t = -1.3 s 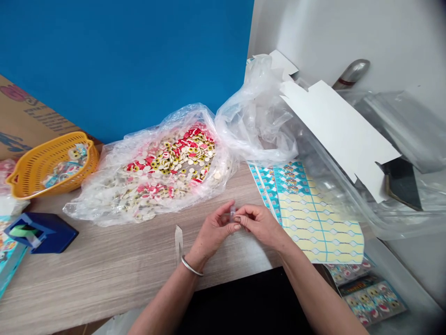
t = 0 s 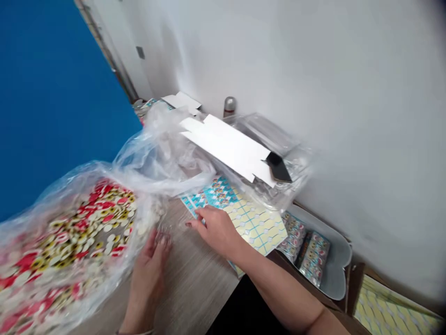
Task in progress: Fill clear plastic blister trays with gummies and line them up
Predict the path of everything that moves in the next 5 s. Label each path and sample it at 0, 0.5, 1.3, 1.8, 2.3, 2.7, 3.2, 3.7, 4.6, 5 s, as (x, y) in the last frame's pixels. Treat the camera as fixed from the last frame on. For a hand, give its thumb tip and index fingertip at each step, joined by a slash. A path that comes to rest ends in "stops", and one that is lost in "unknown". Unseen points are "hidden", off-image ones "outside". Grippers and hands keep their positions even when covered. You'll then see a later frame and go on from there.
clear blister tray: hidden hidden hidden (223, 249) (159, 293) (153, 284) (158, 278) (157, 278) (161, 271) (156, 273)
flat white cardboard box: (228, 147) (228, 147) (226, 137) (227, 142) stops
left hand: (164, 236)/(158, 228) (188, 251)/(175, 236) (196, 260)/(193, 251) (189, 259)/(214, 242) (168, 304)/(165, 275) (159, 292)/(163, 272) (164, 286)/(168, 266) (166, 286)/(169, 264) (167, 281)/(164, 259) (162, 281)/(163, 260)
right hand: (189, 224)/(195, 227) (260, 189)/(254, 187) (252, 181)/(244, 178) (232, 228)/(223, 231) (160, 296)/(165, 293) (164, 260)/(174, 256) (160, 277)/(167, 280) (159, 277)/(169, 279) (167, 247)/(176, 244) (163, 261)/(170, 264)

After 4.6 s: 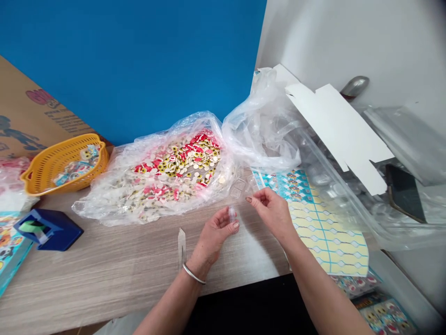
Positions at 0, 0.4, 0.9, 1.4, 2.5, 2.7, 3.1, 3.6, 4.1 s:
clear blister tray: hidden hidden hidden (239, 211) (231, 201) (231, 201) (231, 201) (231, 201) hidden
clear blister tray: hidden (241, 213) hidden hidden (248, 207) stops
plastic bag of gummies: (162, 173) (162, 173) (162, 173) (162, 173) (167, 172) (164, 176) (156, 175) (143, 169) (155, 174)
left hand: (240, 225)/(233, 208) (238, 222)/(235, 208) (239, 221)/(236, 207) (232, 216)/(231, 208) (180, 192)/(181, 189) (177, 208)/(177, 207) (181, 217)/(186, 203) (150, 192)/(152, 183) (174, 206)/(179, 200)
right hand: (245, 200)/(249, 203) (242, 209)/(244, 214) (238, 213)/(241, 220) (242, 203)/(247, 209) (201, 211)/(201, 211) (207, 216)/(205, 219) (229, 190)/(215, 181) (210, 167)/(202, 163) (201, 151)/(200, 146)

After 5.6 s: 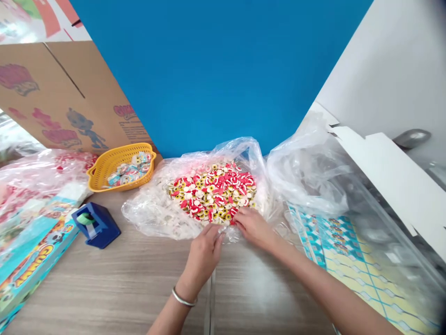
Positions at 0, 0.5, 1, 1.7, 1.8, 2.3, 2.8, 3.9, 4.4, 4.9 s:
clear blister tray: hidden (215, 215) (224, 215) (228, 213) (228, 214) (226, 214) (226, 214) (226, 215) (232, 218) (258, 241)
left hand: (221, 234)/(226, 229) (226, 212)/(219, 207) (225, 208)/(226, 206) (236, 209)/(232, 204) (234, 208)/(230, 205) (228, 208)/(225, 206) (228, 207)/(225, 206) (225, 207)/(225, 206) (229, 209)/(229, 205) unknown
right hand: (236, 220)/(235, 224) (239, 196)/(236, 195) (240, 193)/(240, 192) (232, 207)/(228, 205) (234, 207)/(229, 205) (234, 217)/(228, 214) (242, 201)/(238, 195) (234, 202)/(231, 202) (240, 226)/(235, 231) (271, 250)/(265, 253)

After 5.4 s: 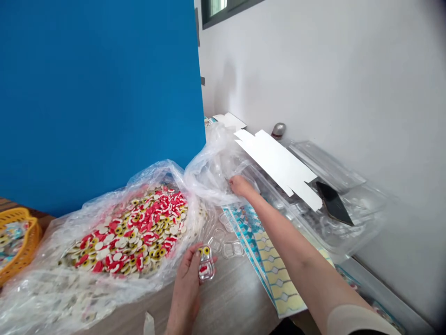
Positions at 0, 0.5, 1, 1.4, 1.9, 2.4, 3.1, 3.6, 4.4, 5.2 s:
clear blister tray: (206, 263) (204, 256) (208, 250) (211, 259) outside outside stops
clear blister tray: (227, 249) (227, 249) (227, 249) (227, 249) (227, 249) (211, 250) (136, 294) (142, 289) (149, 288) (146, 285)
clear plastic tray lid: hidden (233, 188) (238, 201) (214, 257) outside outside stops
left hand: (205, 249)/(201, 246) (203, 244)/(201, 242) (198, 238)/(203, 235) (214, 257)/(209, 245) outside outside (128, 290)/(134, 281) (126, 284)/(140, 273) (133, 282)/(145, 273) (142, 274)/(144, 275)
right hand: (235, 184)/(231, 182) (236, 191)/(235, 189) (237, 197)/(236, 194) (220, 264)/(221, 257) (227, 282)/(223, 284) (213, 265)/(210, 268) (159, 258)/(159, 255) (156, 260)/(155, 262) (151, 280)/(139, 280) (164, 252)/(163, 253)

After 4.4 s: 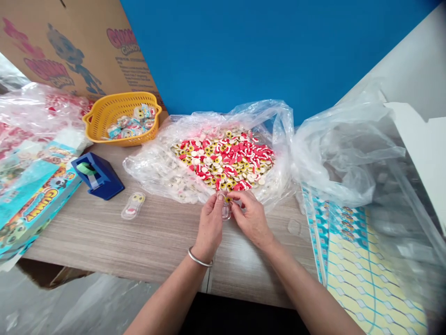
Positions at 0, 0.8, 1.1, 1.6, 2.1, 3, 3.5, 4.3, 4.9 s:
clear blister tray: (225, 206) (222, 202) (226, 202) (256, 212) (275, 218) (276, 221) (282, 224) (153, 204) (150, 207)
clear plastic tray lid: hidden hidden hidden hidden hidden (332, 167) (282, 223) hidden hidden
left hand: (225, 195)/(228, 194) (231, 194)/(224, 194) (225, 191)/(227, 192) (266, 208)/(258, 201) (288, 215)/(273, 207) (283, 218)/(276, 209) (282, 213)/(284, 210) (154, 203)/(151, 199) (252, 236)/(249, 225)
right hand: (234, 202)/(226, 196) (239, 187)/(237, 188) (237, 197)/(232, 199) (270, 231)/(261, 222) (327, 173)/(328, 171) (339, 171)/(336, 172) (288, 223)/(283, 212) (274, 247)/(268, 244) (297, 234)/(292, 231)

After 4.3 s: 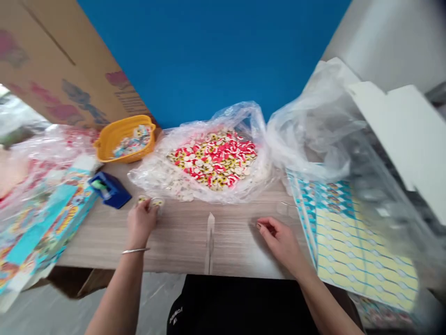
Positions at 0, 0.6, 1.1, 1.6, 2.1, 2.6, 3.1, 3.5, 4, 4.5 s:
clear blister tray: (284, 209) (279, 212) (233, 202) (211, 196) (212, 194) (217, 194) (216, 193) (215, 193) (219, 191) (241, 194)
left hand: (157, 205)/(154, 203) (239, 218)/(237, 209) (220, 196)/(225, 189) (203, 182)/(207, 180) (201, 182)/(208, 181) (206, 180)/(213, 178) (210, 181)/(215, 180) (207, 180)/(212, 183) (211, 180)/(217, 179) (245, 187)/(243, 185)
right hand: (261, 225)/(257, 225) (283, 213)/(279, 211) (244, 192)/(237, 190) (225, 178)/(224, 178) (221, 177)/(218, 177) (222, 178)/(219, 179) (215, 184)/(213, 183) (223, 171)/(220, 172) (224, 179)/(223, 183) (261, 197)/(253, 191)

